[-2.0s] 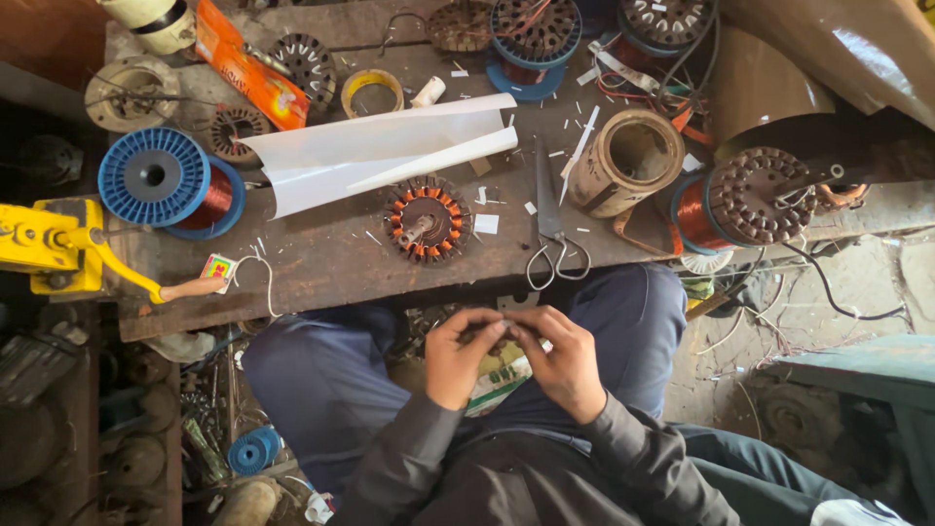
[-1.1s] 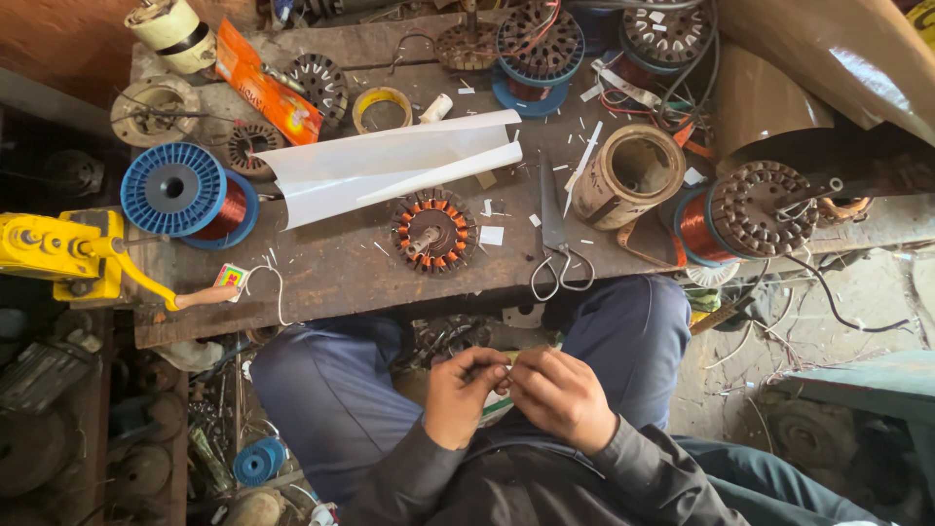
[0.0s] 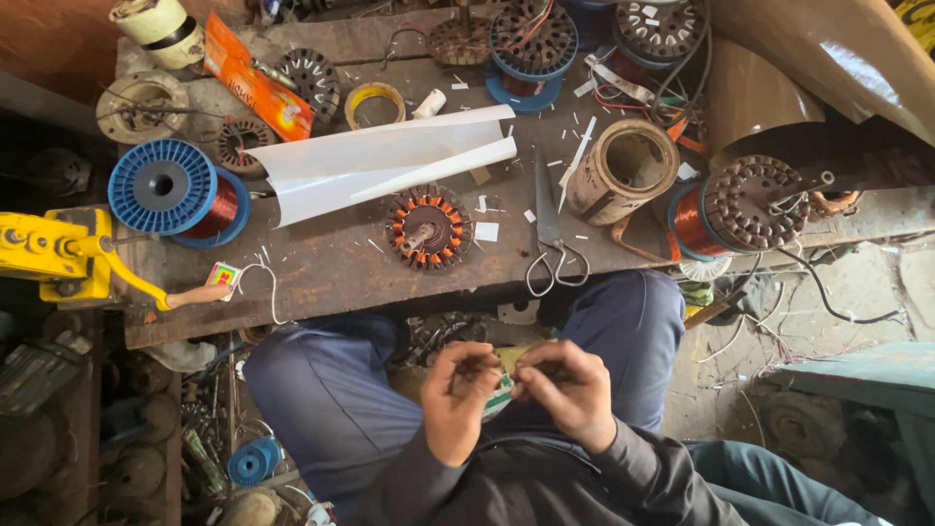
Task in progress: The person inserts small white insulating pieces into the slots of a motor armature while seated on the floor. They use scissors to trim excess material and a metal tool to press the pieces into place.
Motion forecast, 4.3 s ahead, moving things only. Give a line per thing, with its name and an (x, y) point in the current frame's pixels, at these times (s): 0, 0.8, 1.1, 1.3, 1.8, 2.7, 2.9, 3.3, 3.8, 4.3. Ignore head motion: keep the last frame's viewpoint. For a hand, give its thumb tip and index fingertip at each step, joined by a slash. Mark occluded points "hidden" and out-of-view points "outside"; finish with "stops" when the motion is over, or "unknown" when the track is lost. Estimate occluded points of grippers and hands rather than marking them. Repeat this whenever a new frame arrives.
small folded white insulating piece: hidden (510, 373) (507, 377) (503, 373) (507, 361) (518, 366) (519, 365) (520, 351) (502, 262) (488, 192)
left hand: (497, 373)/(488, 348) (504, 375)/(505, 368) (503, 379)/(508, 366) (497, 373)/(502, 366) (495, 358)/(492, 356) (512, 364)/(510, 361) (510, 361)/(509, 360) (510, 350)/(511, 340) (377, 269)/(380, 265) (416, 210)/(404, 193)
right hand: (523, 375)/(525, 362) (520, 386)/(515, 372) (525, 392)/(515, 379) (527, 396)/(512, 377) (511, 363)/(519, 353) (527, 368)/(535, 358) (527, 368)/(534, 360) (518, 362)/(528, 340) (545, 295)/(556, 289) (495, 188)/(492, 179)

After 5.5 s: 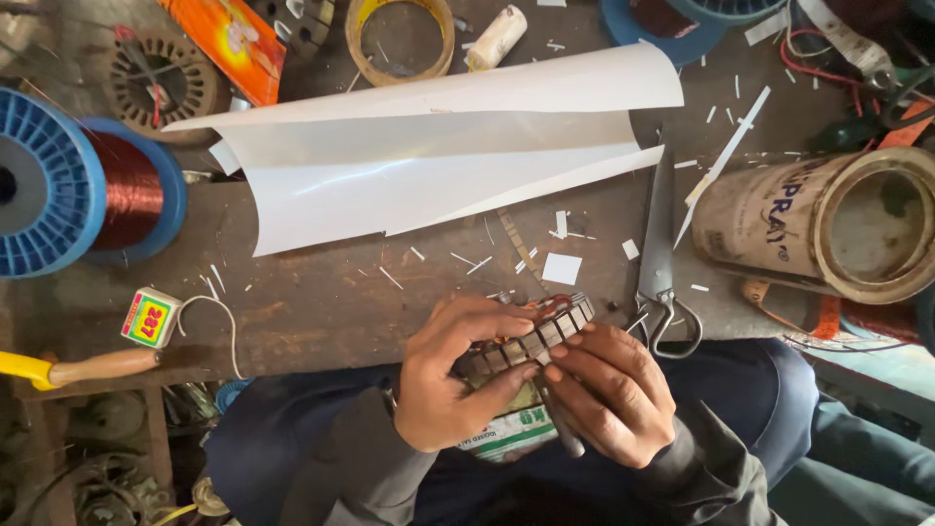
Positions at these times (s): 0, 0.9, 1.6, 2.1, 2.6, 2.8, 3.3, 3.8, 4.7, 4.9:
small folded white insulating piece: (542, 358) (546, 356) (541, 360) (542, 353) (543, 346) (543, 343) (534, 340) (540, 338) stops
left hand: (523, 368)/(518, 326) (521, 371)/(521, 327) (525, 370)/(521, 330) (529, 362)/(525, 325) (523, 360)/(521, 318) (521, 356)/(515, 310) (511, 350)/(511, 302) (518, 349)/(519, 305) stops
right hand: (544, 379)/(556, 366) (552, 366)/(564, 361) (550, 368)/(563, 358) (553, 372)/(556, 350) (554, 356)/(554, 344) (566, 349)/(577, 349) (542, 360)/(546, 347) (543, 359)/(548, 339) (551, 363)/(552, 343) (556, 369)/(551, 338)

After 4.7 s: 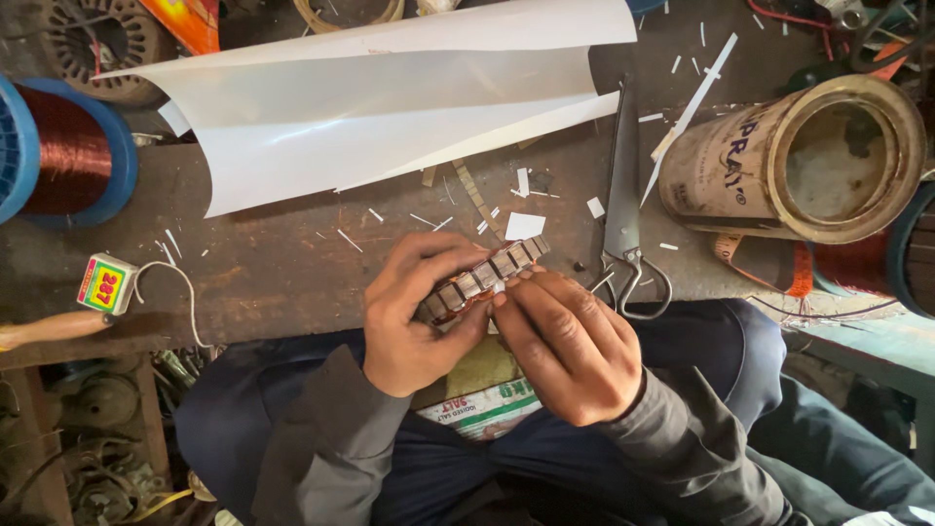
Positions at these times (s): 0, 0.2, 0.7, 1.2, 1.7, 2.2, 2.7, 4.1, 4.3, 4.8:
round copper-wound motor armature with shaft: (485, 279) (485, 279) (481, 264) (478, 271) (474, 271) (468, 264) (486, 269) (543, 276) (539, 269) (535, 274)
small folded white insulating piece: (498, 288) (497, 286) (493, 270) (490, 278) (486, 278) (490, 268) hidden (595, 246) (598, 234) (584, 245)
left hand: (482, 301)/(477, 251) (484, 302)/(478, 252) (488, 287)/(467, 235) (488, 294)/(469, 245) (483, 289)/(466, 247) (487, 295)/(468, 233) (487, 290)/(488, 236) (580, 393)/(535, 301) (501, 337)/(485, 312) (526, 293)/(513, 279)
right hand: (512, 316)/(507, 291) (516, 321)/(506, 287) (544, 275)/(548, 259) (507, 286)/(511, 228) (501, 285)/(507, 233) (497, 273)/(522, 240) (528, 277)/(520, 261) (610, 259)/(617, 246) (613, 238)/(619, 225) (597, 242)/(596, 233)

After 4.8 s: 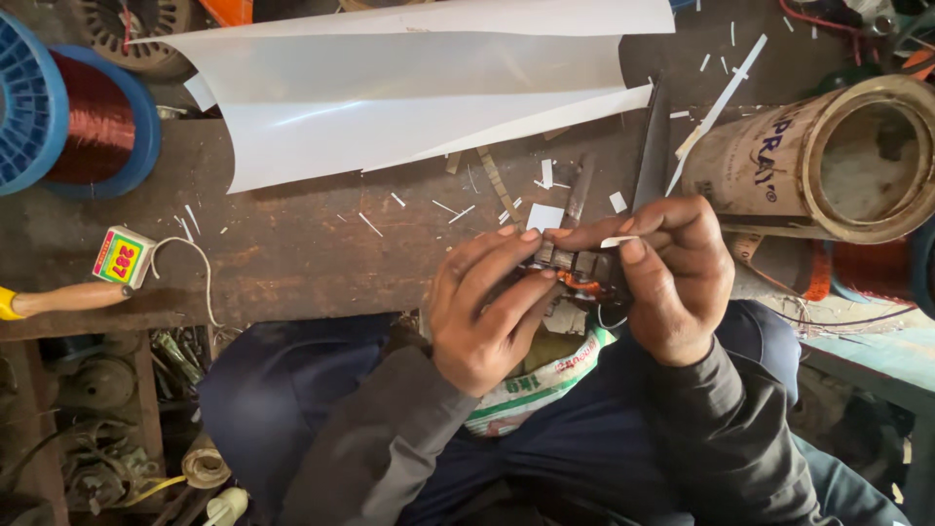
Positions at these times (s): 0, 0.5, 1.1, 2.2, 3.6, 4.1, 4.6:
round copper-wound motor armature with shaft: (567, 269) (573, 270) (571, 266) (571, 273) (577, 245) (587, 252) (598, 265)
left hand: (554, 289)/(545, 273) (541, 280)/(548, 278) (558, 281)/(539, 268) (532, 277)/(536, 270) (574, 267)/(608, 213) (571, 273)/(610, 221) (580, 290)/(618, 232)
right hand: (634, 239)/(633, 229) (632, 238)/(632, 228) (631, 244)/(631, 234) (621, 248)/(622, 232) (618, 272)/(614, 251) (623, 280)/(615, 267) (630, 297)/(625, 284)

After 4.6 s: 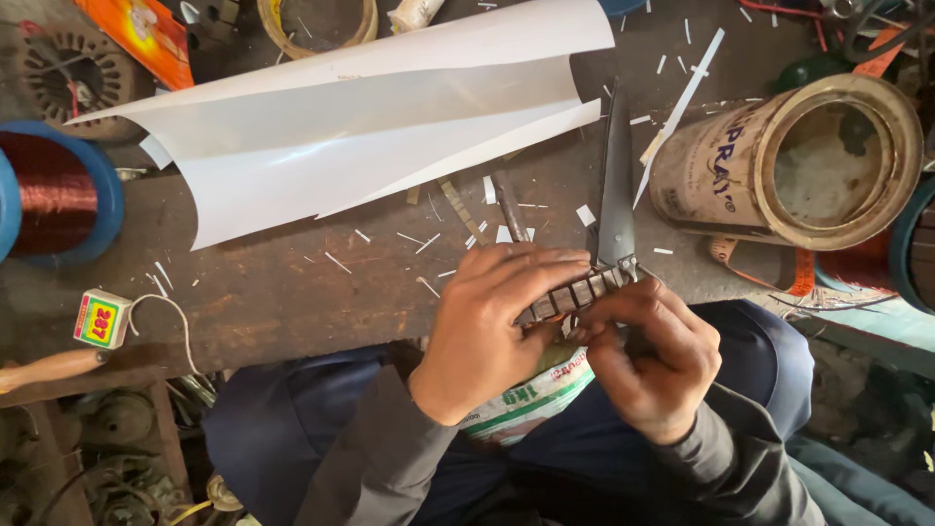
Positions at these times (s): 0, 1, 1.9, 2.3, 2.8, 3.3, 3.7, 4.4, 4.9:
round copper-wound motor armature with shaft: (570, 295) (526, 301) (518, 334) (517, 330) (510, 312) (517, 316) (513, 322) (515, 316) (518, 315)
left hand: (555, 321)/(583, 265) (544, 345)/(542, 273) (522, 356)/(517, 313) (507, 349)/(521, 300) (481, 330)/(462, 268) (497, 340)/(477, 274) (499, 346)/(469, 279) (496, 344)/(468, 266) (496, 335)/(471, 257)
right hand: (607, 324)/(599, 313) (627, 316)/(617, 282) (549, 361)/(549, 298) (539, 353)/(545, 299) (514, 370)/(541, 296) (518, 368)/(541, 305) (517, 372)/(538, 308) (522, 364)/(544, 297) (522, 358)/(539, 293)

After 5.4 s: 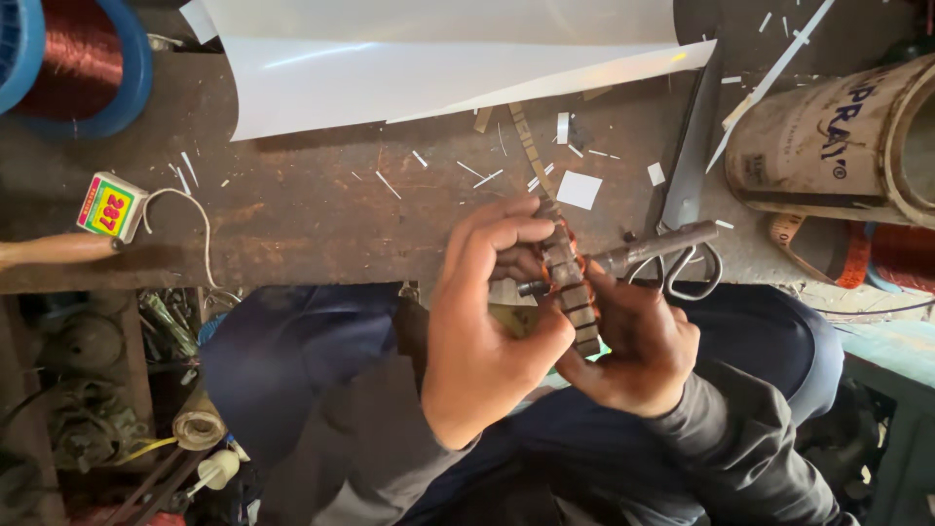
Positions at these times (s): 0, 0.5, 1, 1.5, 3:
round copper-wound motor armature with shaft: (567, 278) (560, 279) (591, 266) (578, 275) (588, 268)
left hand: (551, 306)/(542, 230) (510, 306)/(540, 240) (567, 297)/(556, 230) (558, 307)/(548, 239) (580, 301)/(545, 227)
right hand: (553, 334)/(601, 270) (543, 336)/(596, 290) (577, 328)/(621, 270) (565, 344)/(618, 282) (594, 322)/(623, 263)

